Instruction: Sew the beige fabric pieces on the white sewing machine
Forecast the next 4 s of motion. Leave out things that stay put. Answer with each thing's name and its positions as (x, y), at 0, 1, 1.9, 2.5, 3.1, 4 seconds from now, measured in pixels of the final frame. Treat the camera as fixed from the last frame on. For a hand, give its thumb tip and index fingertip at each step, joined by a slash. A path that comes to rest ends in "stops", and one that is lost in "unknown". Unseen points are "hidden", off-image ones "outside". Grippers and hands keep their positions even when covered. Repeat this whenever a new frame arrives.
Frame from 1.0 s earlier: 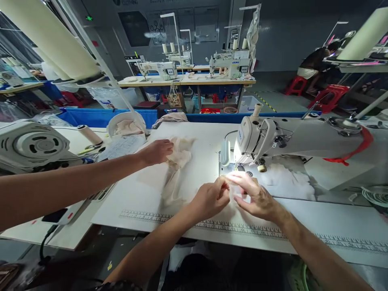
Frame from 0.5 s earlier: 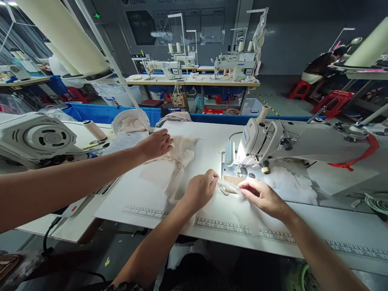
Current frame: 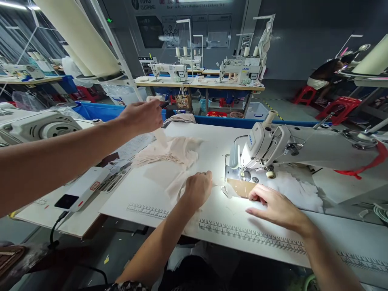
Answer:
sheer beige fabric piece: (203, 198) (180, 196) (158, 196) (160, 195) (162, 190) (159, 191)
left hand: (208, 182)/(208, 183) (153, 228)/(165, 215) (135, 182)/(135, 183) (142, 178)/(143, 176) (154, 177)/(152, 173) (149, 178)/(146, 174)
right hand: (249, 204)/(254, 203) (254, 192)/(253, 197) (252, 191)/(249, 193) (197, 196)/(195, 188) (167, 180)/(165, 179) (162, 180)/(162, 176)

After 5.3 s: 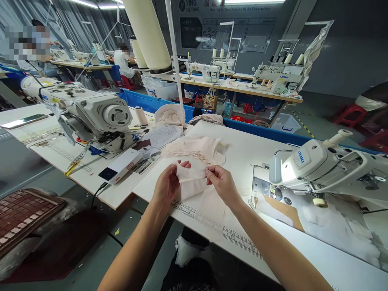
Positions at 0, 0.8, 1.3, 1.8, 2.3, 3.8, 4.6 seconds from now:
sheer beige fabric piece: (192, 181) (195, 182) (194, 182) (194, 185) (195, 184) (205, 175) (210, 191)
left hand: (176, 165)/(180, 160) (193, 168)/(192, 167) (183, 161)/(193, 165) (196, 173)/(194, 170) (185, 164)/(191, 168) (213, 150)/(208, 153) (226, 180)/(217, 182)
right hand: (205, 170)/(203, 172) (204, 173)/(204, 175) (205, 169)/(206, 176) (200, 175)/(202, 178) (204, 173)/(204, 178) (211, 174)/(211, 176) (273, 219)/(272, 210)

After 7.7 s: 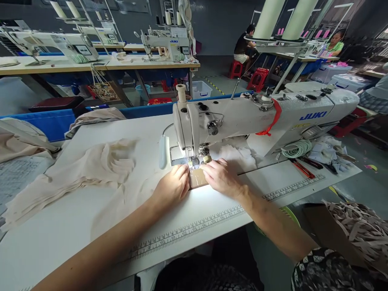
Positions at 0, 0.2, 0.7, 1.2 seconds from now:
right hand: (205, 170)/(201, 171) (204, 167)/(202, 169) (204, 156)/(206, 162) (204, 157)/(207, 163)

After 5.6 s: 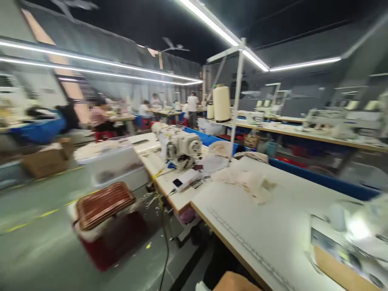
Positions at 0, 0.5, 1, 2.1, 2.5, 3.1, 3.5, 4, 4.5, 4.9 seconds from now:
sheer beige fabric piece: hidden hidden hidden hidden (253, 184) (268, 187) (285, 243) (286, 248) (284, 248) (282, 248)

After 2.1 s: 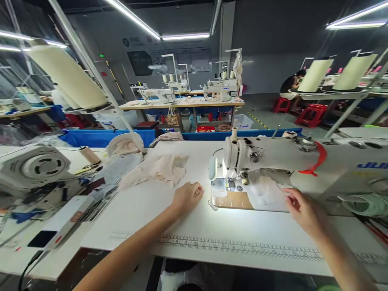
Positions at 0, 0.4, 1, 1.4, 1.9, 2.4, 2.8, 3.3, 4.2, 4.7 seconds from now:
sheer beige fabric piece: hidden (159, 171) (168, 169) (194, 206) (198, 206) (198, 206) (197, 207) (200, 197) (200, 187) (201, 187)
left hand: (198, 191)/(199, 194) (168, 176)/(169, 176) (183, 181)/(181, 184) (225, 193)/(218, 196) unknown
right hand: (286, 196)/(282, 191) (286, 197)/(282, 188) (243, 206)/(235, 202) (228, 203)/(228, 202) (232, 202)/(229, 203) (233, 200)/(230, 201) (230, 203)/(228, 200) (231, 203)/(226, 198) (239, 189)/(237, 192) (239, 184)/(239, 186)

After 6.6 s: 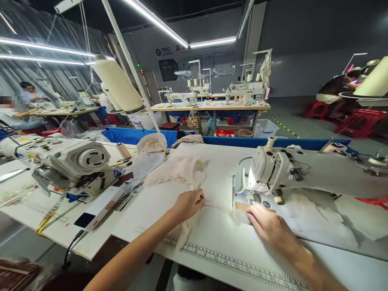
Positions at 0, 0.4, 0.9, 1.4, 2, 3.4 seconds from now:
sheer beige fabric piece: (187, 222) (190, 215) stops
sheer beige fabric piece: hidden (183, 175) (181, 176) (177, 174) (205, 215) (212, 225)
left hand: (200, 199)/(201, 202) (189, 179)/(192, 182) (190, 180)/(189, 181) (180, 163)/(173, 164) (228, 197)/(223, 199) (241, 201)/(240, 203)
right hand: (249, 212)/(249, 220) (255, 211)/(254, 215) (262, 215)/(257, 218) (268, 216)/(257, 215) (254, 218)/(248, 211) (254, 219)/(250, 213)

